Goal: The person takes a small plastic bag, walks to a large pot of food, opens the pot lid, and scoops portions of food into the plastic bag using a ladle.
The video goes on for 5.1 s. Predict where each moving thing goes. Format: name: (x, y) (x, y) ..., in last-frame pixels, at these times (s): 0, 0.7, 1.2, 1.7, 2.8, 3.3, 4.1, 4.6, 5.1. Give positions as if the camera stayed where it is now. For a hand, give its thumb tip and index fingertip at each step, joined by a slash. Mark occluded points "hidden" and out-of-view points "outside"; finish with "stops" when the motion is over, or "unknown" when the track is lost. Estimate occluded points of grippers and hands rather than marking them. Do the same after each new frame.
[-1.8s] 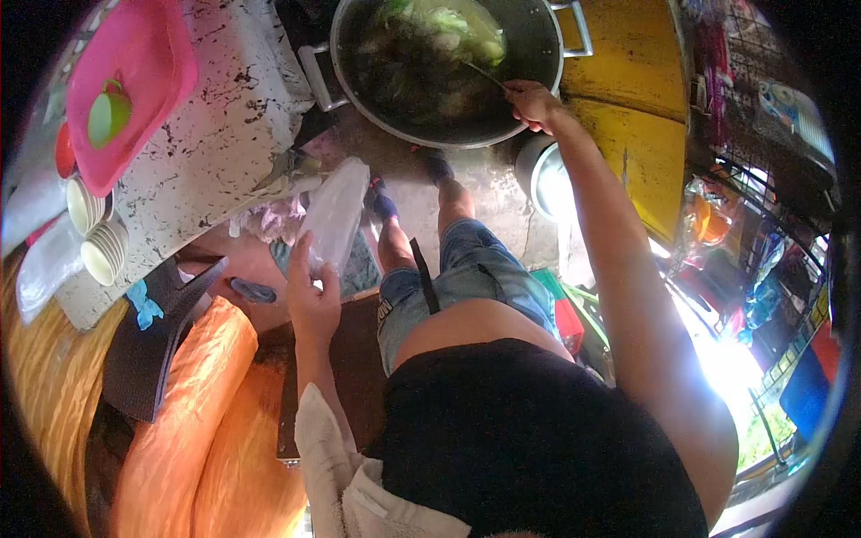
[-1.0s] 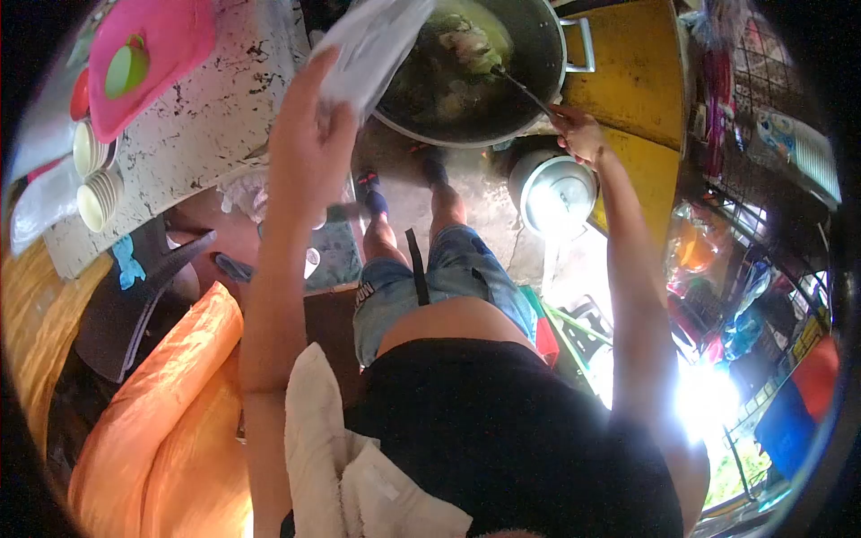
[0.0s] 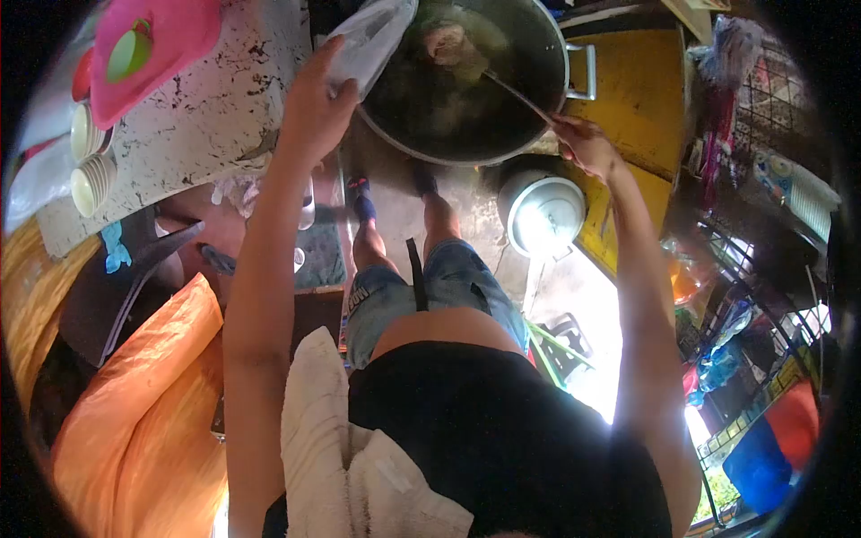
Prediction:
clear plastic bag: (369, 40) (438, 59) (486, 58) (483, 62) (206, 141) (190, 193) (190, 237) (218, 286) (235, 279)
long metal ladle: (509, 90) (567, 101) (543, 86) (558, 109) (440, 89) (449, 132) (448, 78) (466, 77) (467, 110)
left hand: (349, 84)/(339, 40) (465, 30)/(454, 8) (468, 65)/(488, 30) (457, 76)/(452, 43) (174, 168)/(152, 116) (170, 250)/(142, 196) (169, 302)/(131, 245) (207, 344)/(171, 290) (220, 335)/(186, 278)
right hand: (557, 126)/(552, 118) (621, 156)/(613, 138) (590, 130)/(579, 107) (594, 187)/(582, 151) (450, 98)/(445, 87) (500, 151)/(486, 143) (480, 109)/(483, 93) (497, 81)/(496, 84) (493, 112)/(490, 119)

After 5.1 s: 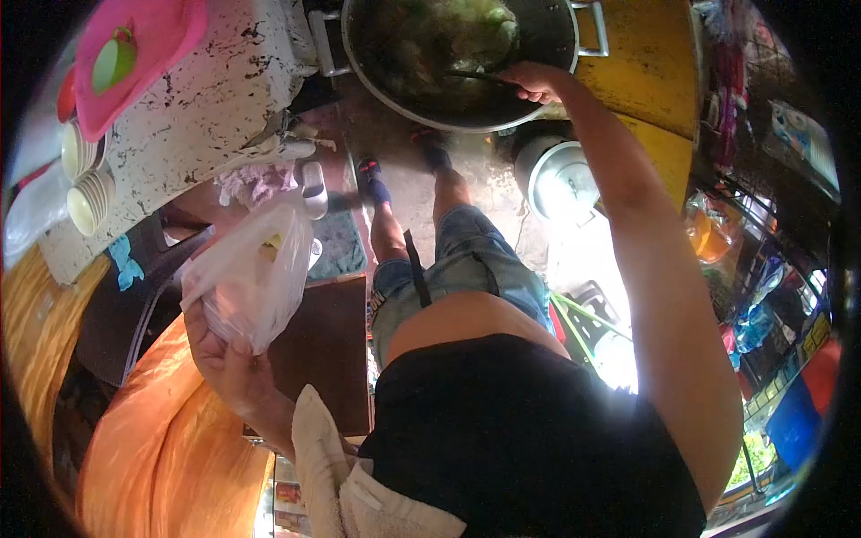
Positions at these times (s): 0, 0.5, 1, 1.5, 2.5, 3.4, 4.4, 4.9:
clear plastic bag: (252, 273) (240, 263) (233, 250) (239, 241) (285, 230) (310, 221) (364, 197) (369, 195)
long metal ladle: (478, 77) (485, 74) (489, 87) (490, 81) (526, 69) outside (469, 56) (485, 39)
left hand: (241, 338)/(197, 280) (227, 329)/(185, 272) (220, 317)/(175, 259) (224, 312)/(173, 250) (267, 287)/(231, 225) (296, 277)/(262, 206) (347, 249)/(321, 184) (347, 246)/(319, 177)
right hand: (505, 77)/(503, 84) (519, 75)/(519, 81) (521, 90)/(524, 98) (526, 90)/(524, 90) (564, 84)/(564, 82) (551, 32)/(550, 23) (494, 58)/(500, 69) (522, 52)/(517, 53)

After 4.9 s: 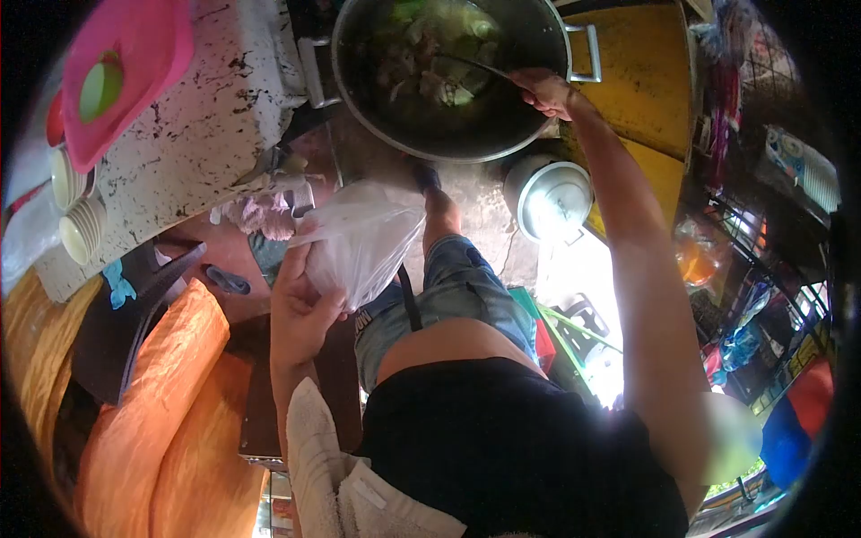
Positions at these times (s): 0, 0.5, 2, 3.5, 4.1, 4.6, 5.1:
long metal ladle: (476, 65) (501, 69) (494, 38) (458, 57) (520, 65) (472, 78) (493, 96)
right hand: (514, 78)/(508, 78) (514, 73)/(511, 60) (530, 84)/(527, 75) (490, 92)/(489, 92) (541, 94)/(538, 93) (481, 102)/(481, 106) (513, 129)/(515, 121)

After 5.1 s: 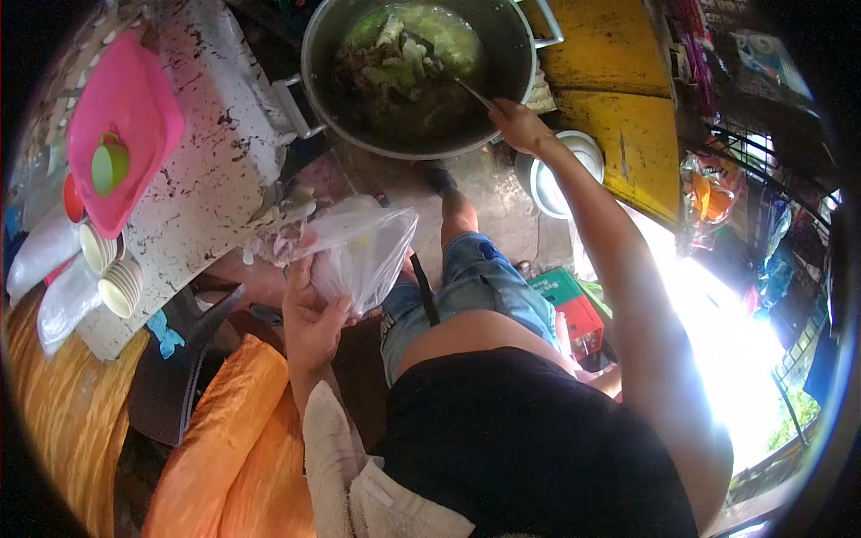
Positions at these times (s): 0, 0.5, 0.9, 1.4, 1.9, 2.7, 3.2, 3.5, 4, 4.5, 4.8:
clear plastic bag: (361, 253) (357, 258) (352, 270) (356, 267) (352, 270) (355, 260) (358, 242) (356, 249) (355, 257) (346, 253) (334, 250)
long metal ladle: (464, 86) (475, 125) (486, 54) (420, 55) (404, 65) (416, 74) (420, 51) (435, 74) (409, 76) (386, 80) (390, 78)
left hand: (348, 301)/(314, 237) (346, 309)/(308, 247) (346, 314)/(307, 255) (350, 312)/(308, 251) (347, 312)/(307, 253) (349, 306)/(308, 249) (350, 289)/(311, 231) (350, 299)/(315, 236) (349, 303)/(313, 240) (340, 301)/(305, 239) (328, 295)/(287, 234)
right hand: (491, 111)/(493, 103) (528, 155)/(521, 143) (522, 86)/(523, 79) (463, 82)/(460, 77) (458, 87)/(455, 83) (449, 85)/(446, 84) (456, 68)/(458, 61) (469, 93)/(468, 96) (444, 98)/(451, 99) (405, 110)/(411, 116) (404, 112)/(406, 115)

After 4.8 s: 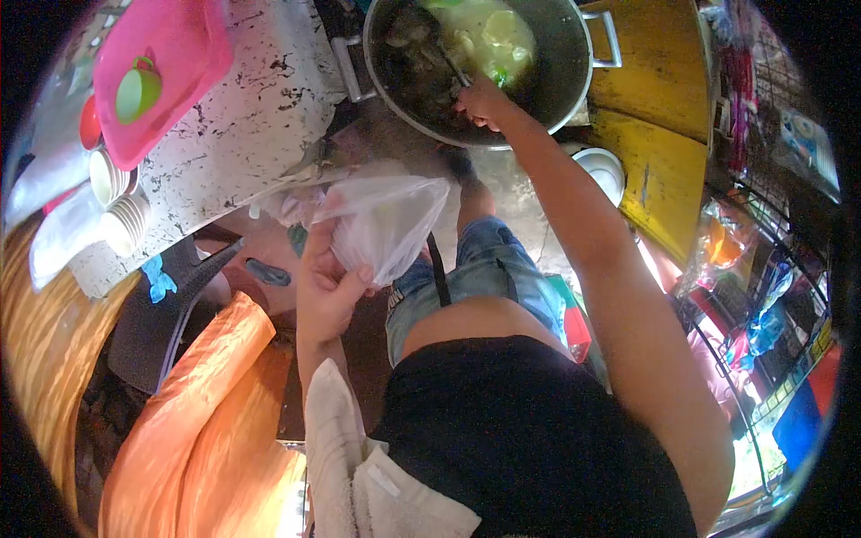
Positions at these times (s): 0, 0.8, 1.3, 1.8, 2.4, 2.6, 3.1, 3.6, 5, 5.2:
clear plastic bag: (385, 222) (380, 224) (404, 207) (469, 104) (450, 35) (441, 34) (434, 90) (441, 141) (451, 156) (449, 159)
long metal ladle: (449, 62) (449, 80) (458, 66) (511, 50) (574, 55) (556, 82) (492, 29) (478, 41) (487, 61) (485, 61)
left hand: (374, 266)/(335, 196) (364, 263)/(327, 196) (393, 251)/(354, 173) (456, 138)/(426, 80) (457, 50)/(439, 27) (457, 49)/(433, 29) (444, 117)/(409, 72) (452, 176)/(405, 117) (465, 192)/(425, 127) (463, 196)/(423, 130)
right hand: (456, 98)/(457, 101) (453, 97)/(455, 100) (495, 98)/(487, 89) (560, 89)/(548, 71) (666, 144)/(647, 107) (628, 152)/(611, 113) (530, 66)/(520, 47) (492, 45)/(494, 52) (513, 83)/(508, 77) (513, 88)/(508, 80)

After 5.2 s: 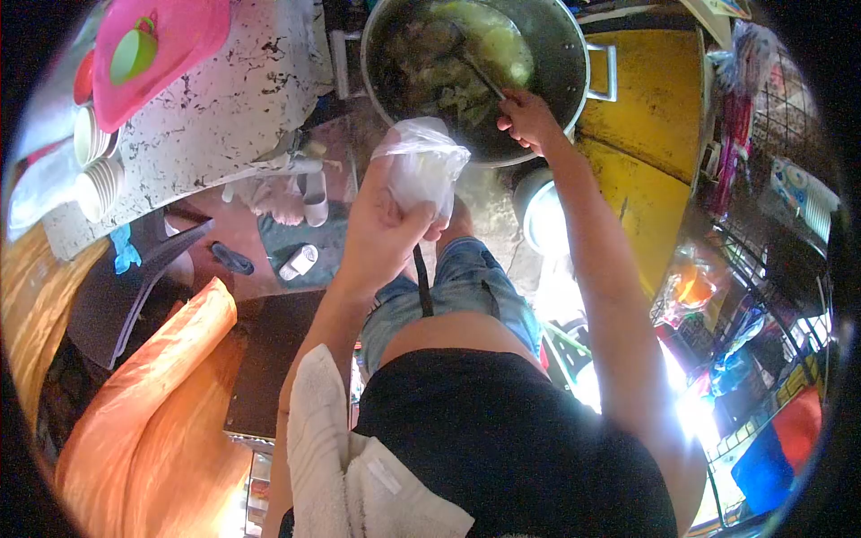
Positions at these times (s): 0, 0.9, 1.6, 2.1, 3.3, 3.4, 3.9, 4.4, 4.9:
clear plastic bag: (422, 165) (418, 169) (427, 172) (423, 171) (397, 159) (399, 161) (431, 159) (464, 145) (470, 95)
long metal ladle: (479, 74) (471, 65) (482, 37) (468, 69) (455, 78) (457, 81) (468, 82) (459, 96) (503, 70)
left hand: (431, 206)/(400, 133) (428, 212)/(395, 140) (437, 215)/(409, 140) (428, 213)/(405, 139) (409, 204)/(366, 133) (412, 206)/(367, 135) (442, 204)/(396, 127) (465, 187)/(426, 114) (477, 122)/(454, 72)
right hand: (502, 105)/(498, 96) (498, 82)/(493, 85) (511, 59)/(504, 41) (496, 106)/(492, 95) (478, 104)/(471, 93) (479, 106)/(471, 95) (494, 96)/(483, 86) (469, 116)/(459, 108) (545, 106)/(531, 94)

